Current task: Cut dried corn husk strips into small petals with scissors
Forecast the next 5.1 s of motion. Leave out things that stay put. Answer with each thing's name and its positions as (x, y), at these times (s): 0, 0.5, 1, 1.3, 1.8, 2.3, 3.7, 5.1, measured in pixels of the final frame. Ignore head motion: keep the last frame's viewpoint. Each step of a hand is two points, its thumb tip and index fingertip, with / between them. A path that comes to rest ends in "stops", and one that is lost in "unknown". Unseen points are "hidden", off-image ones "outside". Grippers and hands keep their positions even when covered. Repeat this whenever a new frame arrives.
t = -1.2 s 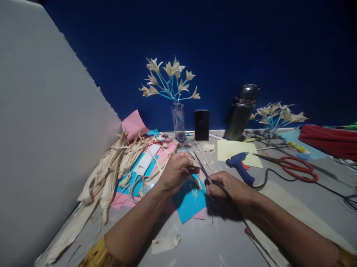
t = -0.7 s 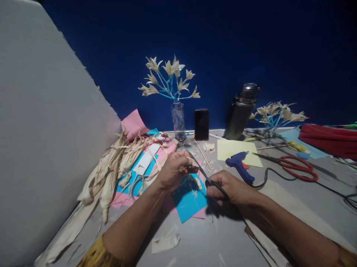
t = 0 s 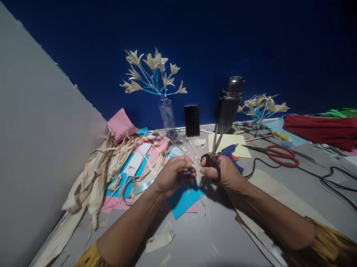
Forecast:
black-handled scissors: (213, 154) (214, 153) (213, 153) (214, 153) (215, 152) (214, 153) (216, 152) (223, 142)
left hand: (192, 165)/(190, 167) (200, 166)/(196, 170) (200, 174)/(198, 174) (198, 175)/(198, 170) (196, 174)/(196, 172) (198, 174)/(198, 173) (197, 171)/(199, 166) (198, 164)/(193, 163)
right hand: (199, 172)/(202, 166) (199, 171)/(203, 164) (200, 171)/(203, 166) (202, 170)/(204, 165) (201, 172)/(205, 166) (201, 175)/(205, 168) (202, 168)/(206, 164) (211, 154)/(214, 157)

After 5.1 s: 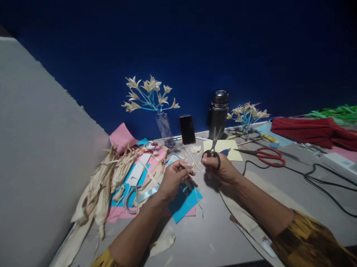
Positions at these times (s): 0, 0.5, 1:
black-handled scissors: (213, 150) (226, 142) (228, 149)
small corn husk petal: (190, 172) (190, 146) hidden
left hand: (193, 170)/(189, 170) (192, 150)/(189, 150) (190, 146)/(191, 146)
right hand: (203, 161)/(206, 163) (216, 151)/(219, 154) (217, 156)/(221, 157)

